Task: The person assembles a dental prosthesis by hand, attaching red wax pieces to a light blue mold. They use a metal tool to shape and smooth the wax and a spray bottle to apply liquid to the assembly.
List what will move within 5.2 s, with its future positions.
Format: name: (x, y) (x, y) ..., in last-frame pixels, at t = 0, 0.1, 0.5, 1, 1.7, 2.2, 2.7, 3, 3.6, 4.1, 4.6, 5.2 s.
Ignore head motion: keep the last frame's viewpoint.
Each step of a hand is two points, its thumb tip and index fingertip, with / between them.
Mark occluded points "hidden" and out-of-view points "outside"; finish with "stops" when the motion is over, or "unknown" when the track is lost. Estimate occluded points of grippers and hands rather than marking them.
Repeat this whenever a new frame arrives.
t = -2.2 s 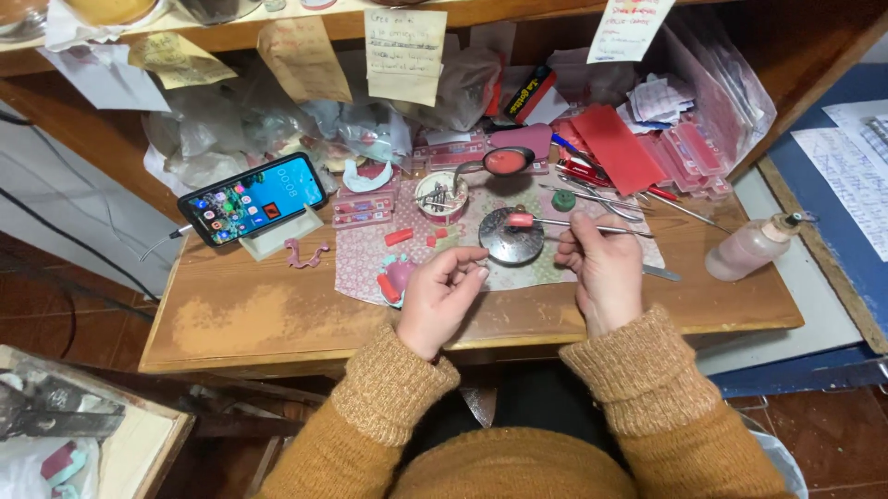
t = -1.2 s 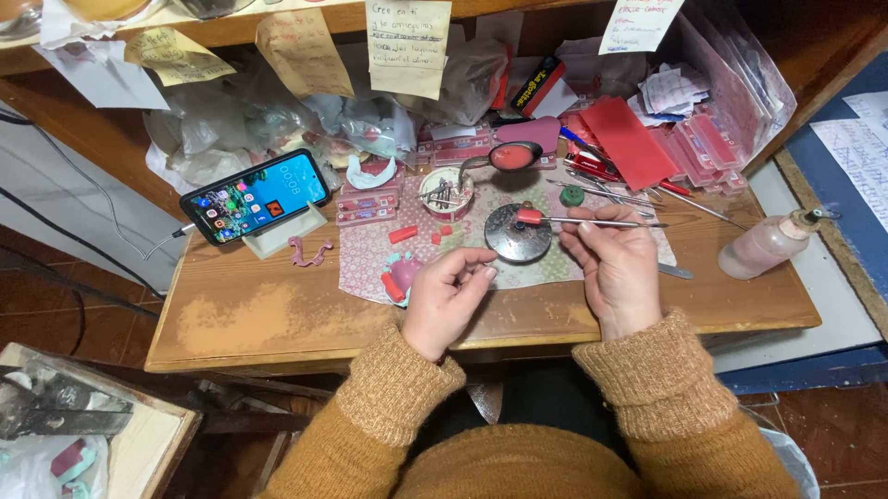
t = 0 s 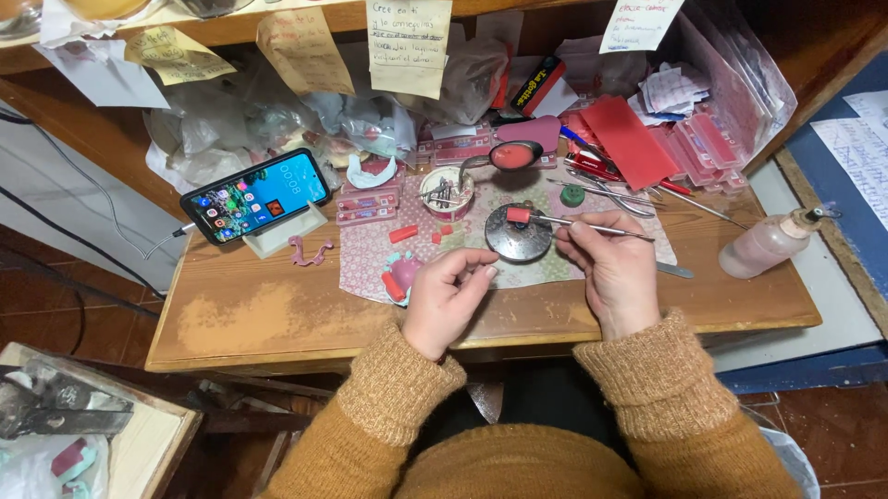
small red wax block: (518, 215) (516, 216) (540, 213) (495, 250) (488, 266) (484, 259) (482, 256) (491, 264) (500, 277) (497, 285) (500, 290) (500, 292)
thin metal wax spatula: (590, 226) (590, 228) (613, 225) (566, 248) (559, 254) (589, 245) (646, 230) stops
left hand: (492, 273)/(493, 261) (491, 272)/(492, 261) (491, 273)/(492, 261) (494, 277)/(477, 228) (494, 281)/(487, 252) (489, 271)/(484, 247) (488, 271)/(482, 246) (490, 276)/(491, 250) (501, 289)/(500, 263) (508, 293)/(506, 272) (512, 294)/(506, 278) (513, 291)/(499, 287)
right hand: (581, 223)/(589, 222) (578, 227)/(587, 221) (604, 227)/(621, 219) (566, 242)/(573, 243) (559, 251)/(567, 247) (575, 245)/(582, 242) (642, 232)/(644, 212) (547, 270)/(533, 264) (514, 286)/(499, 279) (513, 281)/(505, 295) stops

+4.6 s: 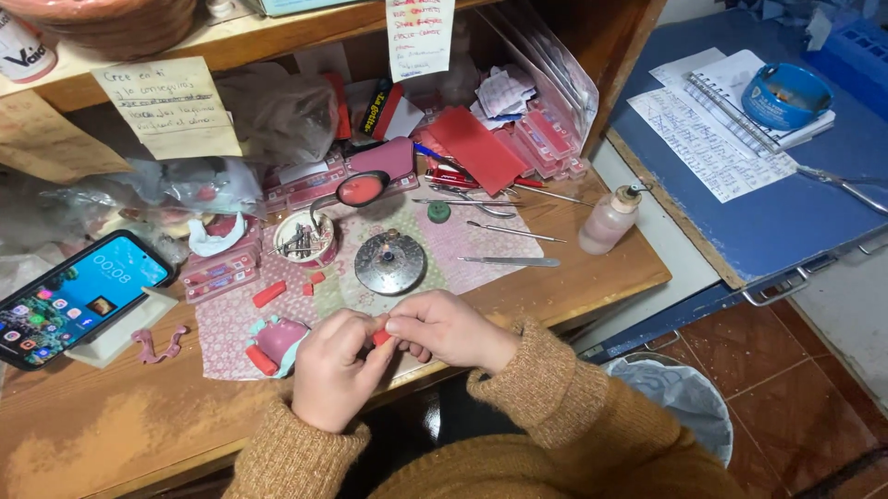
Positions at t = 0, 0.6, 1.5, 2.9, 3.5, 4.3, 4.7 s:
right hand: (391, 324)/(387, 339) (389, 325)/(389, 338) (401, 316)/(392, 329) (399, 318)/(395, 338) (406, 309)/(395, 331) (400, 317)/(411, 344) (410, 308)/(394, 322)

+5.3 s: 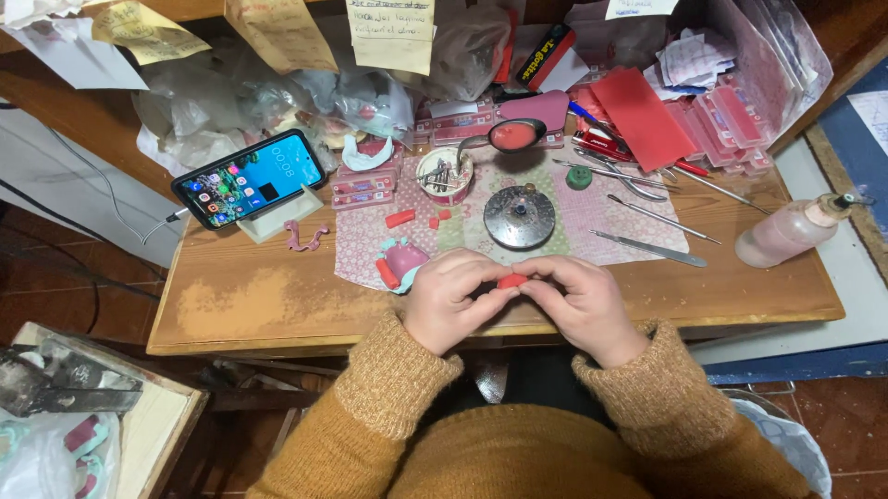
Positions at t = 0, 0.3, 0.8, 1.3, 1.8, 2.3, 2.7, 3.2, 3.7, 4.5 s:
small red wax block: (512, 281) (526, 215) (528, 204) (527, 199) (415, 257) stops
light blue dental mold with red wax: (401, 265) (401, 265) (401, 265) (410, 279) stops
left hand: (512, 292)/(508, 272) (510, 297)/(475, 230) (402, 310)/(355, 222) (414, 318)/(366, 236) (416, 315)/(378, 253) stops
right hand: (525, 287)/(521, 272) (533, 230)/(534, 215) (534, 217)/(538, 203) (530, 212)/(534, 194) (421, 264)/(425, 252) (418, 265)/(424, 249) (423, 265)/(431, 250) (410, 266)/(416, 249) (410, 266)/(418, 252) (411, 265)/(415, 245)

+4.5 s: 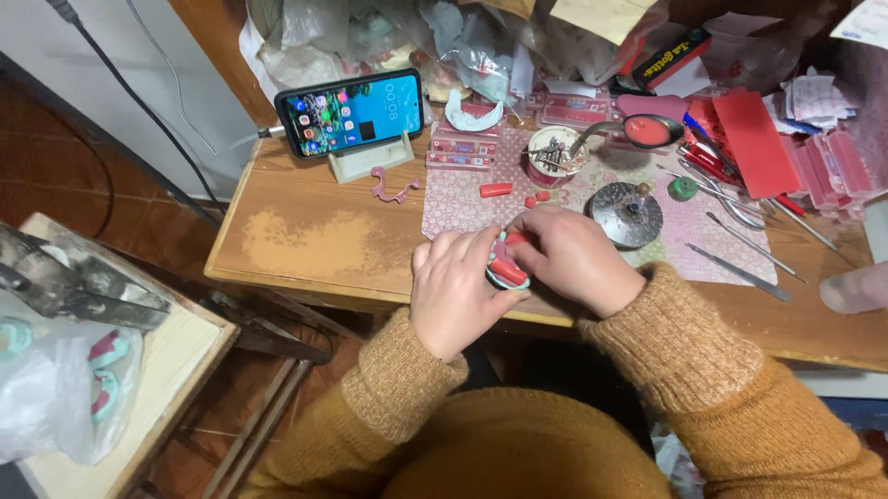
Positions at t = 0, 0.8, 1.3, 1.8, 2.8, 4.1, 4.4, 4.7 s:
small red wax block: (515, 238) (533, 253) (525, 248) (521, 248) (555, 275) (584, 211) (588, 222) (575, 217)
light blue dental mold with red wax: (506, 263) (523, 275) (516, 270) (516, 269) (532, 269) (553, 222) (561, 218) (552, 212)
left hand: (520, 297)/(495, 226) (518, 312)/(527, 247) (516, 306)/(518, 243) (517, 309)/(516, 231) (537, 308)/(514, 239) (592, 258)/(539, 196) (576, 260)/(550, 177) (562, 249)/(533, 163)
right hand: (517, 249)/(521, 229) (526, 263)/(532, 251) (520, 262)/(534, 253) (519, 264)/(528, 245) (559, 301)/(585, 224) (651, 287)/(682, 250) (874, 306)/outside (824, 297)/outside

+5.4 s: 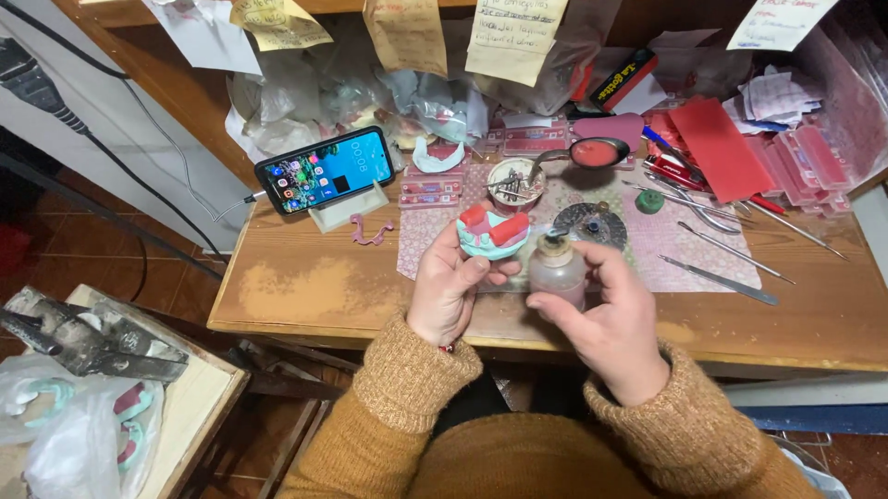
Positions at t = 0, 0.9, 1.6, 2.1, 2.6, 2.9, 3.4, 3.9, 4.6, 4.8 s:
small red wax block: (509, 229) (510, 235) (504, 234) (494, 222) (490, 220) (488, 220) stops
light blue dental mold with red wax: (493, 231) (496, 239) (491, 238) (482, 231) stops
translucent plastic bottle with nozzle: (556, 273) (555, 285) (590, 269) (549, 264) (553, 271) (557, 267) (560, 268) (555, 271) (861, 252) outside
left hand: (485, 257)/(487, 205) (479, 262)/(493, 215) (472, 264)/(491, 214) (485, 264)/(477, 209) (482, 264)/(473, 210) (486, 270)/(466, 212) (479, 268)/(467, 220) (456, 261)/(473, 223) (451, 254)/(477, 226) (453, 254)/(479, 227)
right hand: (534, 302)/(567, 247) (532, 310)/(564, 257) (564, 297)/(605, 240) (526, 294)/(565, 239) (529, 302)/(568, 245) (529, 300)/(569, 240) (532, 302)/(568, 239) (527, 305)/(562, 242) (825, 252)/outside (860, 277)/outside

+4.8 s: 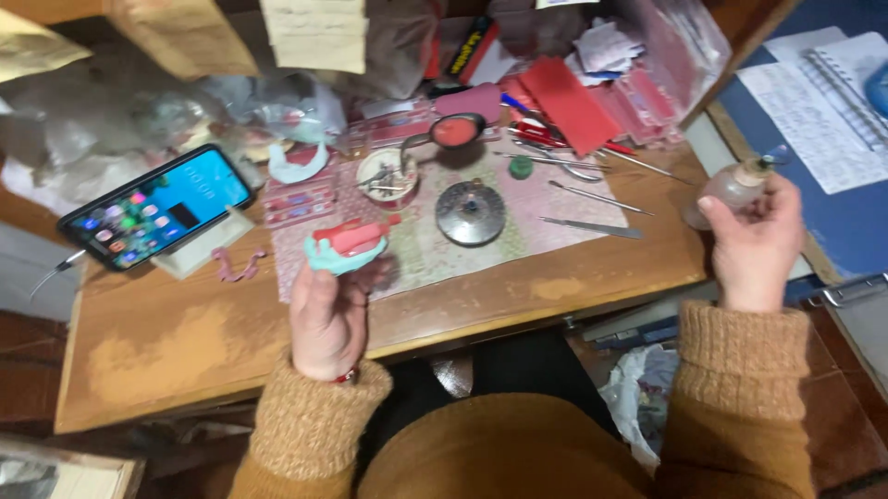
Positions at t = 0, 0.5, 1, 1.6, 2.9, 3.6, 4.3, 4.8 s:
small red wax block: (357, 237) (374, 236) (393, 247) (395, 246) (401, 250) stops
thin metal wax spatula: (597, 197) (597, 197) (600, 197) (549, 211) (538, 202) stops
light blue dental mold with red wax: (347, 247) (366, 243) (382, 254) (383, 253) (388, 256) stops
left hand: (322, 277)/(351, 238) (342, 265)/(369, 237) (363, 273)/(387, 250) (362, 271)/(388, 246) (367, 276)/(395, 255) stops
right hand: (704, 203)/(753, 174) (736, 224)/(776, 223) (619, 205)/(618, 199) (534, 231)/(530, 196) (534, 199)/(521, 195) stops

